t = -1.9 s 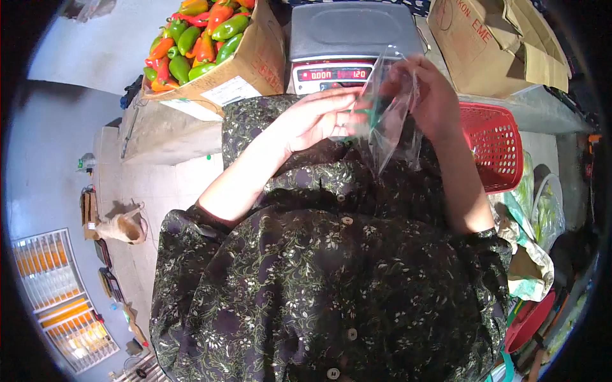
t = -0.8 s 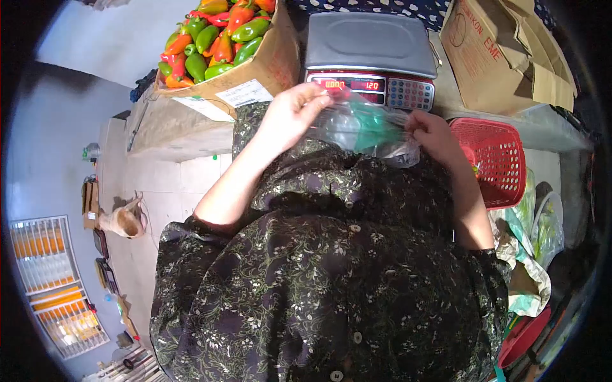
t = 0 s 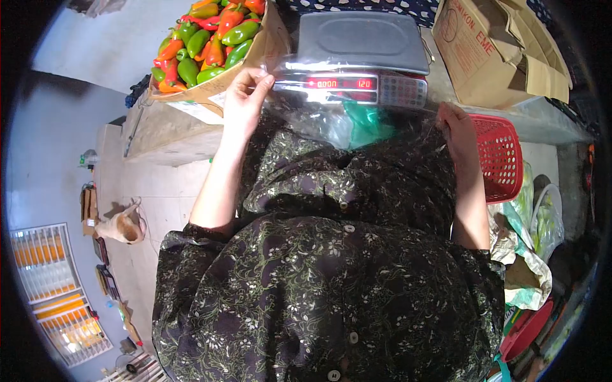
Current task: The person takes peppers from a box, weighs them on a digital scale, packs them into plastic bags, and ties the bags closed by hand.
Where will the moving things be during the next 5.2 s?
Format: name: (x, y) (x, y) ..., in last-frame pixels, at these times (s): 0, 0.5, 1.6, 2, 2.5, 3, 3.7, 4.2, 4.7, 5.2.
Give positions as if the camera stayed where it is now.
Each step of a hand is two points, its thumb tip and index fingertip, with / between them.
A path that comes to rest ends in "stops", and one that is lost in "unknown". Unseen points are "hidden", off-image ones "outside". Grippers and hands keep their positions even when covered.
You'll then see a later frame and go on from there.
clear plastic bag: (354, 110) (370, 125) (383, 121) (370, 97) (387, 105) (392, 114) (389, 139) (389, 143) (368, 126) (386, 129)
right hand: (441, 106)/(436, 113) (434, 110)/(432, 121) (465, 109)/(462, 117) (471, 107)/(471, 120) (483, 109)/(485, 123) (479, 103)/(482, 108) (381, 138)/(379, 136) (364, 157)/(371, 157) (399, 137)/(402, 137) (372, 150)/(378, 149)

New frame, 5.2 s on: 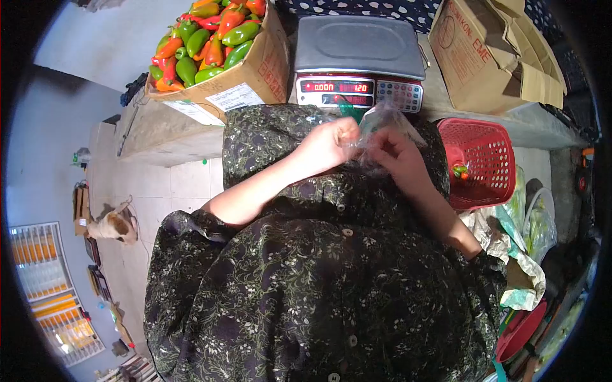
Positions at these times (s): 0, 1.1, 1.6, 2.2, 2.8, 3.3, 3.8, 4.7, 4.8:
clear plastic bag: (382, 132) (367, 152) (365, 146) (367, 132) (401, 95) (427, 99) (440, 103) (432, 85) (431, 83)
left hand: (353, 148)/(352, 144) (361, 159)/(370, 135) (355, 154)/(368, 130) (334, 132)/(347, 115) (200, 23)/(180, 7) (184, 47)/(172, 19) (188, 42)/(163, 27) (308, 94)/(287, 77) (306, 97)/(301, 87)
right hand: (368, 153)/(374, 152) (369, 150)/(372, 132) (377, 141)/(378, 130) (397, 125)/(396, 103) (422, 115)/(416, 108) (436, 121)/(434, 118) (446, 114)/(440, 110) (422, 93)/(419, 96) (418, 91)/(417, 96)

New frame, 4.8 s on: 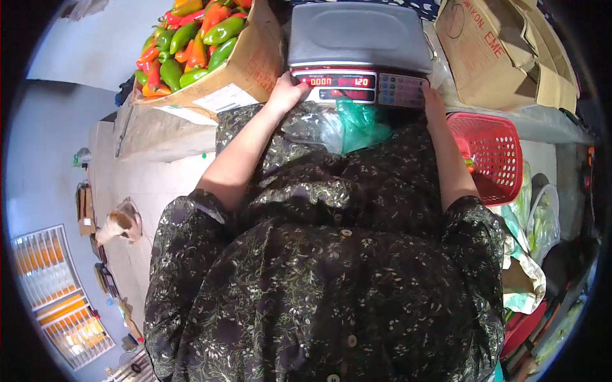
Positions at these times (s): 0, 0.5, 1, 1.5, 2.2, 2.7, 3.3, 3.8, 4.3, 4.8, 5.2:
clear plastic bag: (438, 74) (439, 78) (444, 81) (443, 81) (447, 87) (450, 90) (449, 92) (443, 86) (441, 83) (442, 84) (445, 85)
long green pepper: (183, 37) (183, 37) (183, 37) (183, 37) (189, 32) (192, 30) (285, 23) (361, 34) (365, 40) stops
small green pepper: (165, 39) (165, 39) (165, 39) (165, 39) hidden hidden hidden (341, 22) (336, 19) (337, 21) (343, 20)
left hand: (306, 87)/(301, 76) (305, 88)/(302, 78) (306, 113)/(294, 112) (311, 119)/(306, 110) (198, 25)/(195, 13) (195, 40)/(181, 24) outside (353, 45)/(349, 25) (355, 49)/(349, 16) (352, 53)/(347, 17) (345, 47)/(339, 9)
right hand: (425, 82)/(422, 87) (422, 85)/(420, 86) (440, 90)/(435, 88) (436, 91)/(430, 88) (454, 96)/(447, 95) (457, 101)/(450, 99) (455, 101)/(447, 101) (450, 98)/(441, 98) (440, 94)/(438, 92) stops

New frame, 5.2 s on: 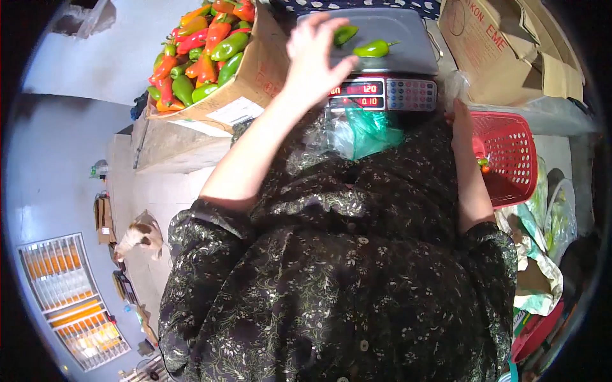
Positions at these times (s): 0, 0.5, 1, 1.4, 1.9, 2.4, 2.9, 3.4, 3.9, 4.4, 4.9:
clear plastic bag: (455, 89) (456, 90) (454, 88) (451, 88) (453, 91) (454, 91) (455, 89) (429, 101) (413, 101) (406, 107) (409, 108)
long green pepper: (373, 50) (373, 50) (373, 50) (373, 50) (373, 50) (373, 50) (378, 49) (398, 38) (411, 112) (407, 116) (401, 121)
plump olive-green pepper: (230, 46) (238, 40) (315, 30) (333, 51) (331, 55) (331, 55) (331, 55) (331, 55) (331, 55) (337, 54) (404, 104)
orange-red pepper: (218, 33) (220, 30) (302, 11) (321, 38) stops
left hand: (353, 60)/(344, 23) (253, 49)/(227, 33) (327, 42)/(313, 17) (341, 63)/(321, 31) (309, 12)/outside (265, 9)/outside (368, 53)/(363, 32) (407, 60)/(400, 35) (395, 113)/(413, 102) (339, 65)/(335, 47) (400, 120)/(407, 99)
right hand: (455, 100)/(453, 98) (458, 101)/(454, 99) (456, 98)/(454, 97) (454, 100)/(451, 98) (455, 101)/(452, 99) (457, 103)/(454, 99) (469, 107)/(464, 107) (455, 119)/(455, 95) (431, 113)/(423, 81) (434, 114)/(424, 83) (421, 117)/(407, 80)

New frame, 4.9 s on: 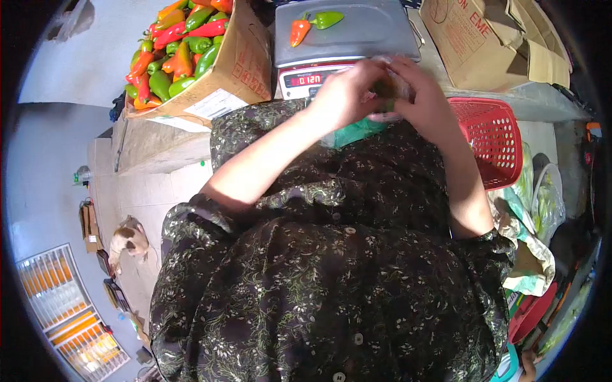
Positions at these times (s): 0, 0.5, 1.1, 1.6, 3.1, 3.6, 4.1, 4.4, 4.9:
clear plastic bag: (390, 91) (378, 94) (377, 91) (385, 86) (375, 100) (386, 106) (383, 107) (373, 85) (345, 115)
orange-red pepper: (299, 32) (300, 28) (320, 32) (378, 85) (371, 103) (381, 137) (378, 137) (384, 139) (395, 143)
left hand: (382, 104)/(387, 82) (313, 30)/(301, 13) (322, 37)/(309, 22) (382, 90)/(381, 77) (368, 88)/(368, 74) (227, 337)/outside (211, 243)/(31, 241) (385, 141)/(379, 74) (370, 114)/(383, 95)
right hand: (403, 100)/(387, 63) (399, 99)/(388, 71) (402, 96)/(395, 70) (401, 95)/(393, 61) (380, 119)/(374, 76) (407, 107)/(402, 62) (406, 99)/(404, 57) (393, 105)/(386, 39) (301, 196)/(270, 150)

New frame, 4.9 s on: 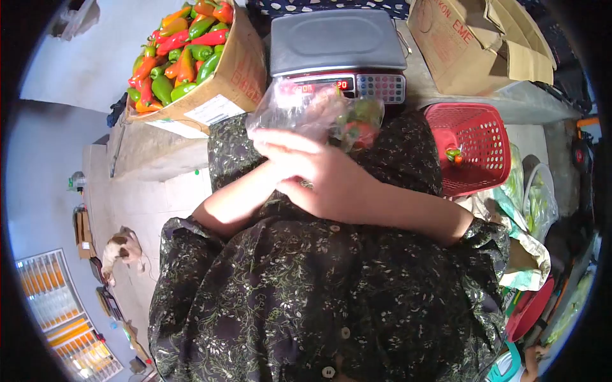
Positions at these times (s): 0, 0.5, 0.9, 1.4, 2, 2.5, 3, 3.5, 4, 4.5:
clear plastic bag: (320, 115) (337, 116) (355, 108) (350, 102) (353, 126) (353, 129) (348, 120) (343, 123) (382, 108) (362, 122)
plump olive-green pepper: hidden (326, 146) (339, 143) (341, 143) (331, 160) (334, 159) hidden hidden hidden (341, 154)
orange-red pepper: (361, 135) (357, 140) (359, 112) (350, 110) (350, 140) (349, 143) (343, 152) (344, 150) (373, 115) (353, 131)
left hand: (343, 113)/(357, 97) (332, 110)/(341, 103) (342, 132)/(342, 101) (338, 132)/(334, 98) (338, 139)/(348, 125) (336, 126)/(344, 121) (318, 107)/(328, 109) (310, 81)/(317, 96) (341, 133)/(339, 108) (342, 136)/(341, 128)
right hand: (284, 183)/(257, 143) (362, 164)/(350, 114) (368, 122)/(367, 105) (369, 133)/(358, 119) (376, 139)/(350, 134) (367, 116)/(350, 119) (362, 136)/(352, 120) (344, 147)/(324, 130) (388, 108)/(354, 109) (363, 115)/(343, 123)

